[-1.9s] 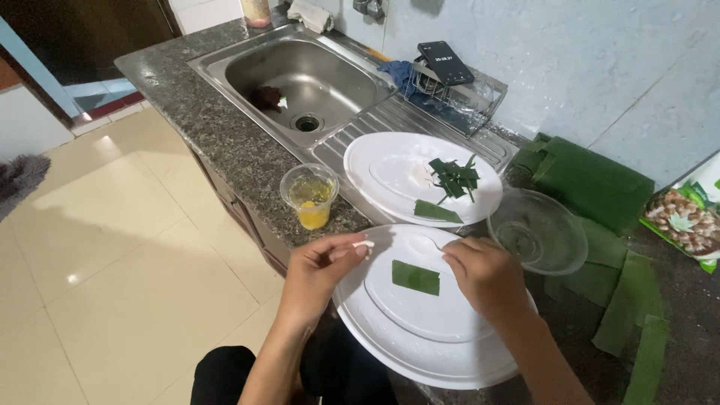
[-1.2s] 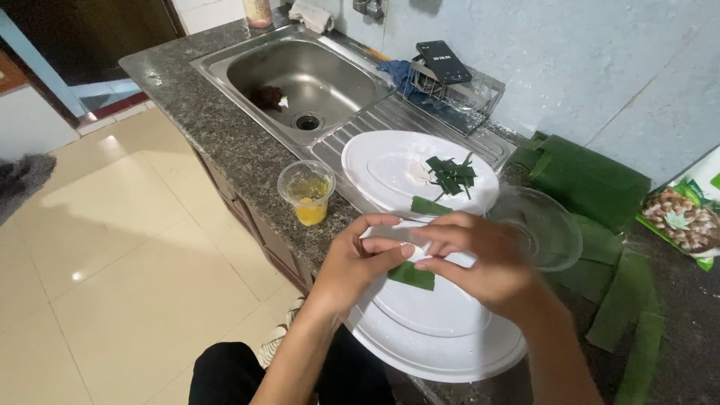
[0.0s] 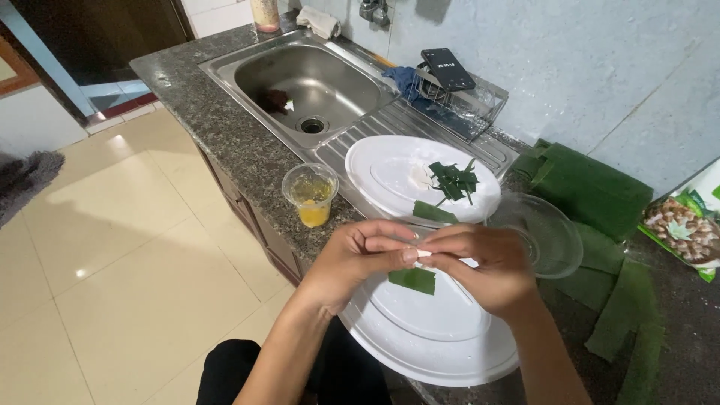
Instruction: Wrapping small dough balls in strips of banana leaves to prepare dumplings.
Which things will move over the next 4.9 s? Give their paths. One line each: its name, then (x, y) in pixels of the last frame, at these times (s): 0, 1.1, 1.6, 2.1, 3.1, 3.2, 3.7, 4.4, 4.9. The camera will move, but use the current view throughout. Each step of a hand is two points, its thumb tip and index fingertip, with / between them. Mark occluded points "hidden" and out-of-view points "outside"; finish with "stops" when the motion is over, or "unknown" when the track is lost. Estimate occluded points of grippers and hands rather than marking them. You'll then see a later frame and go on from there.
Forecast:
small white dough piece: (423, 255) (421, 247) (429, 252) hidden hidden hidden (436, 256) (421, 240) (416, 232)
left hand: (413, 261)/(414, 235) (418, 251)/(412, 226) (428, 257)/(424, 220) (431, 264)/(425, 226) (442, 267)/(430, 220) (441, 264)/(429, 217) (434, 262)/(432, 219) (422, 244)/(421, 223) (429, 249)/(422, 221)
right hand: (424, 254)/(423, 242) (417, 265)/(416, 234) (424, 255)/(421, 242) (421, 259)/(418, 246) (426, 252)/(422, 247) (430, 251)/(425, 244) (427, 254)/(427, 245) (428, 248)/(426, 240) (433, 237)/(428, 220)

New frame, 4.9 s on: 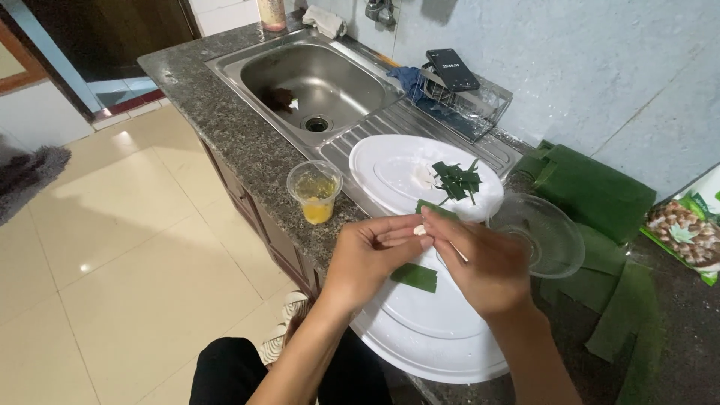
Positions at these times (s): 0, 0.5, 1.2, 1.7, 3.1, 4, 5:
small white dough piece: (420, 230) (436, 241) hidden hidden hidden (431, 242) (420, 225)
left hand: (432, 246)/(425, 219) (434, 245)/(424, 211) (438, 265)/(432, 224) (436, 264)/(431, 222) (442, 262)/(433, 216) (428, 253)/(426, 229) (420, 230)/(418, 218)
right hand: (436, 234)/(431, 217) (428, 249)/(426, 221) (427, 254)/(425, 243) (424, 251)/(420, 242) (430, 250)/(426, 240) (438, 249)/(435, 232) (431, 240)/(430, 220)

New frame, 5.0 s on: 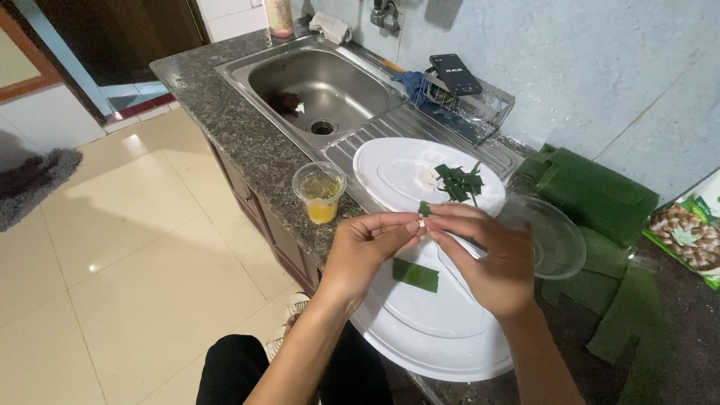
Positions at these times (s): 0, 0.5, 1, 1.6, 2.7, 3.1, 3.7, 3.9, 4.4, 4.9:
small white dough piece: (422, 224) (423, 225) (426, 232) (430, 241) (427, 243) (426, 244) (439, 245) (443, 246) (437, 238) (431, 227)
left hand: (421, 229)/(420, 217) (428, 233)/(423, 217) (437, 245)/(431, 219) (442, 256)/(430, 216) (446, 258)/(435, 213) (443, 257)/(438, 214) (437, 256)/(431, 216) (439, 252)/(430, 213) (430, 243)/(426, 219) (427, 238)/(429, 222)
right hand: (432, 238)/(431, 218) (446, 231)/(444, 202) (429, 248)/(428, 230) (434, 245)/(429, 236) (438, 251)/(433, 239) (438, 252)/(436, 240) (435, 252)/(432, 240) (439, 250)/(434, 238) (443, 242)/(437, 228) (439, 241)/(432, 226)

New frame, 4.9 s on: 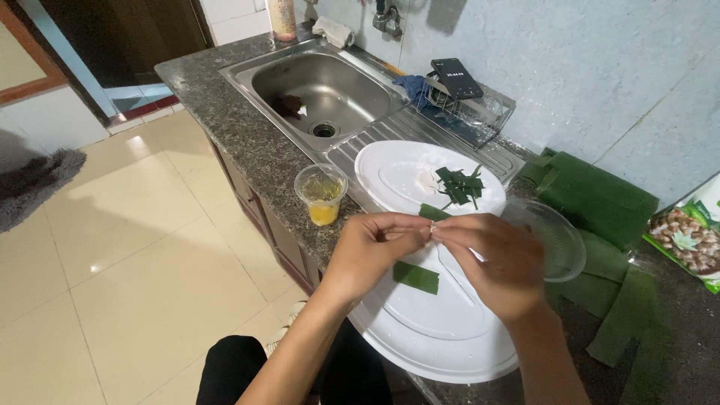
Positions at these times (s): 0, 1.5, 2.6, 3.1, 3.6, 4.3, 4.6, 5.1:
small white dough piece: (432, 228) hidden (445, 247) (434, 240) (430, 228) (439, 243) hidden hidden
left hand: (428, 239)/(430, 223) (444, 256)/(435, 214) (441, 255)/(431, 209) (427, 246)/(419, 219) (427, 239)/(431, 223) (440, 252)/(433, 216) (447, 255)/(435, 219) (451, 248)/(440, 213)

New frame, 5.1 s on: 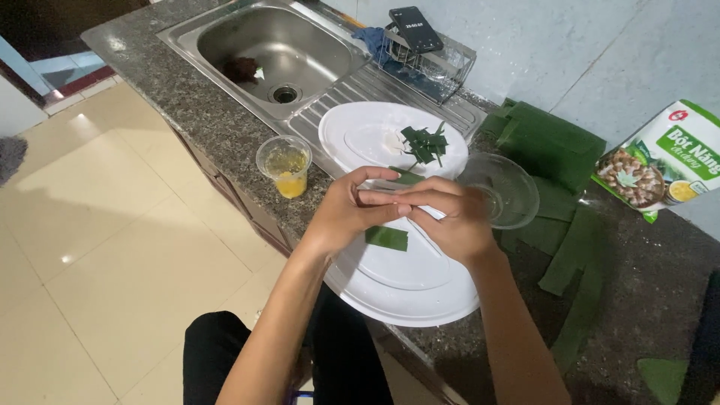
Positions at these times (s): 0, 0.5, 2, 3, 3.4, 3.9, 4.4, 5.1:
clear plastic spoon: (420, 234) (420, 234) (420, 234) (420, 234) (395, 213) (391, 225) (394, 235) (397, 237)
left hand: (409, 211)/(400, 178) (405, 207)/(394, 175) (362, 236)/(371, 229) (370, 235)/(370, 228) (377, 256)/(372, 233) (368, 255)/(370, 242) (371, 257)/(377, 242) (376, 251)/(377, 236)
right hand: (402, 207)/(399, 200) (398, 199)/(394, 190) (385, 238)/(382, 240) (403, 228)/(403, 222) (405, 232)/(398, 210) (412, 242)/(398, 228) (417, 249)/(394, 238) (417, 252)/(397, 241)

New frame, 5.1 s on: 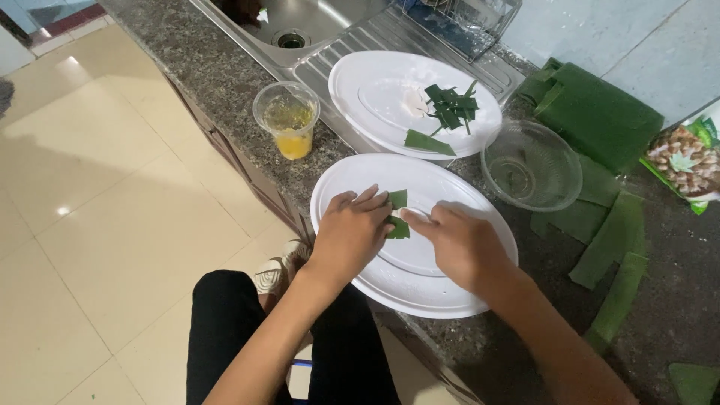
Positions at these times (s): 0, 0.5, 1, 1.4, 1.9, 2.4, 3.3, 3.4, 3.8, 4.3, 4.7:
clear plastic spoon: (419, 215) (412, 214) (411, 209) (404, 209) (406, 213) (411, 215) (408, 210) (409, 208) (407, 208) (411, 211) (412, 216)
right hand: (435, 233)/(411, 218) (418, 218)/(402, 213) (427, 216)/(406, 213) (404, 204)/(386, 216) (412, 217)/(393, 219) (419, 222)/(403, 218) (419, 220)/(399, 217) (424, 216)/(405, 214) (426, 216)/(404, 213) (422, 215)/(406, 213) (428, 232)/(403, 224)

